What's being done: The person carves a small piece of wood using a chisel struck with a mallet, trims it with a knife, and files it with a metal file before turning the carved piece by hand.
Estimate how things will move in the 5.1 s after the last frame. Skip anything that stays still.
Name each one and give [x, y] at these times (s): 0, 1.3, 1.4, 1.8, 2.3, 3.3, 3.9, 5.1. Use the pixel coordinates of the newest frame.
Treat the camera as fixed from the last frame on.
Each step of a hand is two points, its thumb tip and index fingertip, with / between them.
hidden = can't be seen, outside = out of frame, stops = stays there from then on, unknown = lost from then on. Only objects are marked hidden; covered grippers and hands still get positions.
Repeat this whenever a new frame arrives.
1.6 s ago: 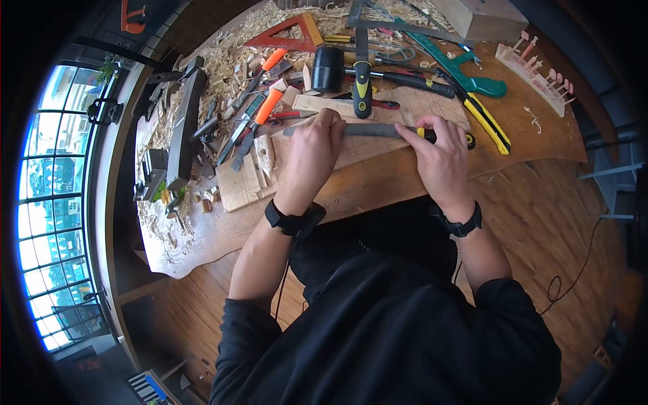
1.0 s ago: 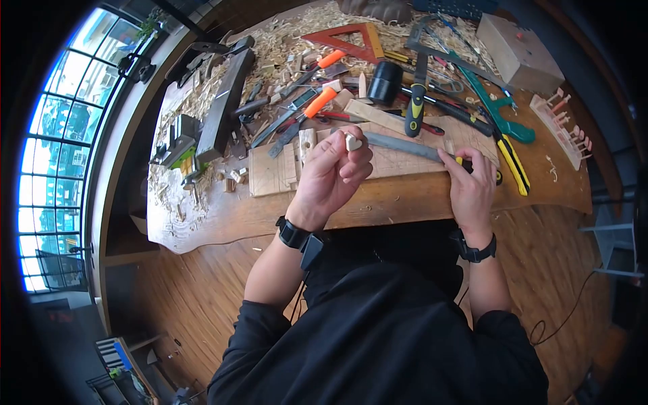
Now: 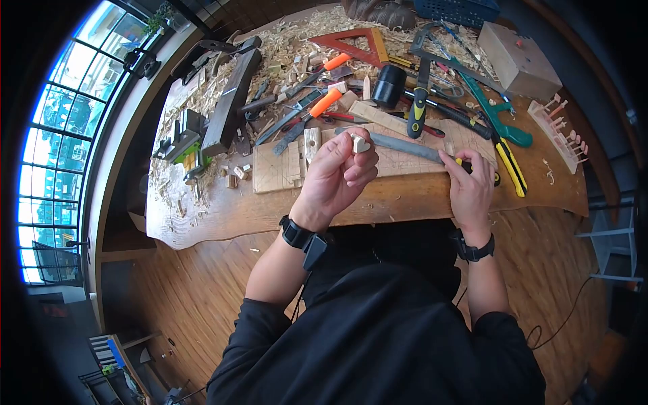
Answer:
small heart-shaped wood piece: [359, 145] [375, 135] [376, 135] hidden hidden hidden hidden hidden
left hand: [341, 134]/[366, 134] [377, 148]/[373, 129] [379, 146]/[373, 128] [388, 139]/[378, 132] [385, 136]/[377, 133] [368, 129]/[362, 127] [383, 135]/[377, 136] [375, 131]/[371, 130]

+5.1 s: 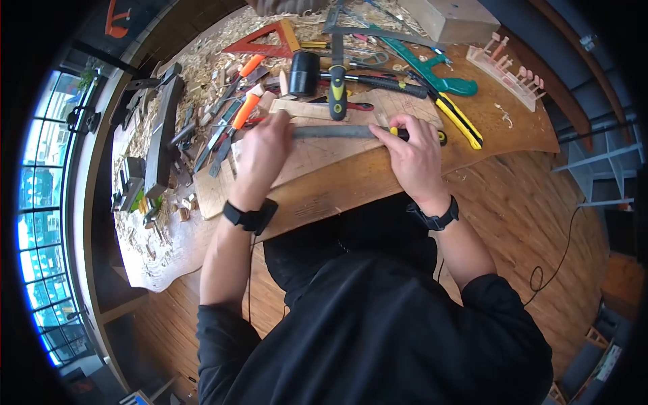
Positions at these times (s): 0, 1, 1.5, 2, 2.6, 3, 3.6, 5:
left hand: [296, 125]/[292, 125] [324, 128]/[318, 127] [320, 128]/[315, 128] [300, 123]/[294, 127] [308, 125]/[303, 129] [297, 122]/[292, 127] [322, 126]/[315, 129] [251, 148]/[278, 146]

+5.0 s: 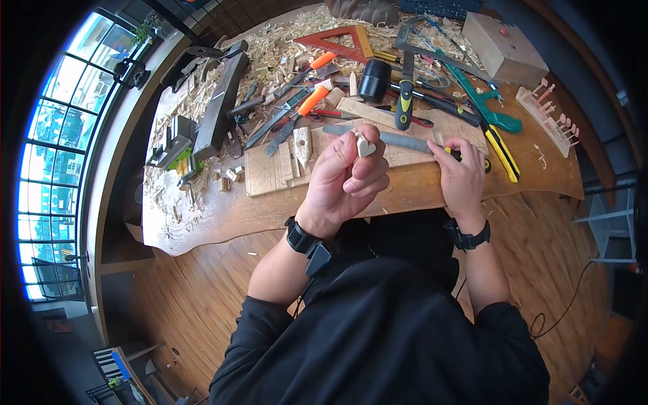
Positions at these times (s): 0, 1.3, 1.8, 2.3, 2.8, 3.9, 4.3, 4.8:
small heart-shaped wood piece: [366, 148] [359, 149] [366, 141] [373, 132] [381, 138] [374, 149] stops
left hand: [341, 130]/[369, 134] [340, 135]/[362, 137] [339, 131]/[373, 128] [355, 135]/[379, 120] [374, 157]/[368, 132] [381, 166]/[367, 140] stops

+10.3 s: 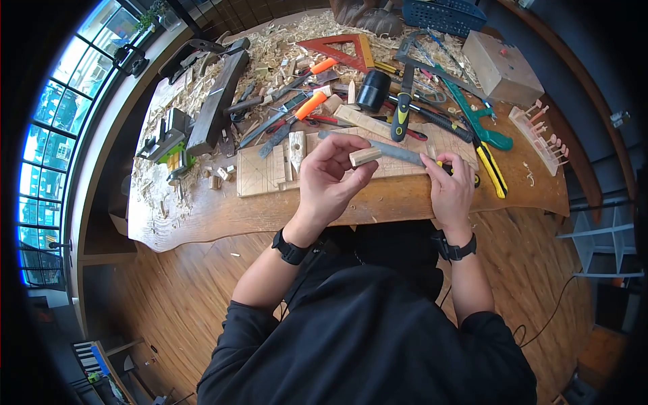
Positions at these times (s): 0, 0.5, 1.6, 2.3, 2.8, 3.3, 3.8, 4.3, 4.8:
small heart-shaped wood piece: [364, 156] [363, 161] [361, 157] [365, 154] [371, 161] [373, 160] [369, 151] [360, 140] [368, 142]
left hand: [372, 165]/[365, 145] [369, 167]/[361, 154] [371, 163]/[358, 152] [375, 171]/[360, 150] [376, 175]/[367, 155] [377, 174]/[368, 153] [370, 165]/[366, 150] [366, 144]/[364, 134] [371, 148]/[370, 138]

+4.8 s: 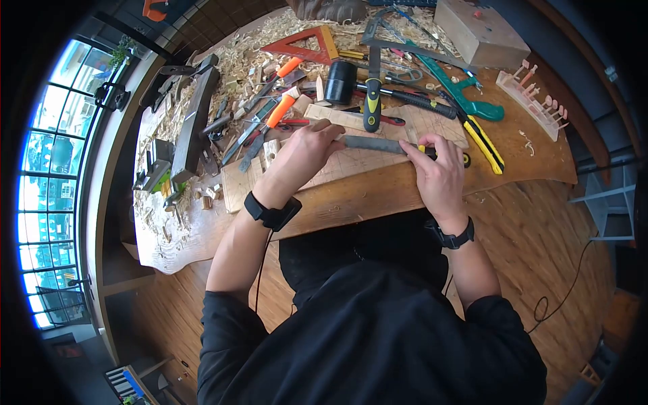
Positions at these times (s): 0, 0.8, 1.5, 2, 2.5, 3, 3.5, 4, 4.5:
left hand: [342, 145]/[341, 134] [325, 135]/[324, 131] [355, 141]/[351, 136] [366, 140]/[360, 138] [338, 133]/[331, 134] [365, 137]/[359, 136] [351, 132]/[346, 132] [337, 127]/[331, 131] [368, 133]/[362, 132]

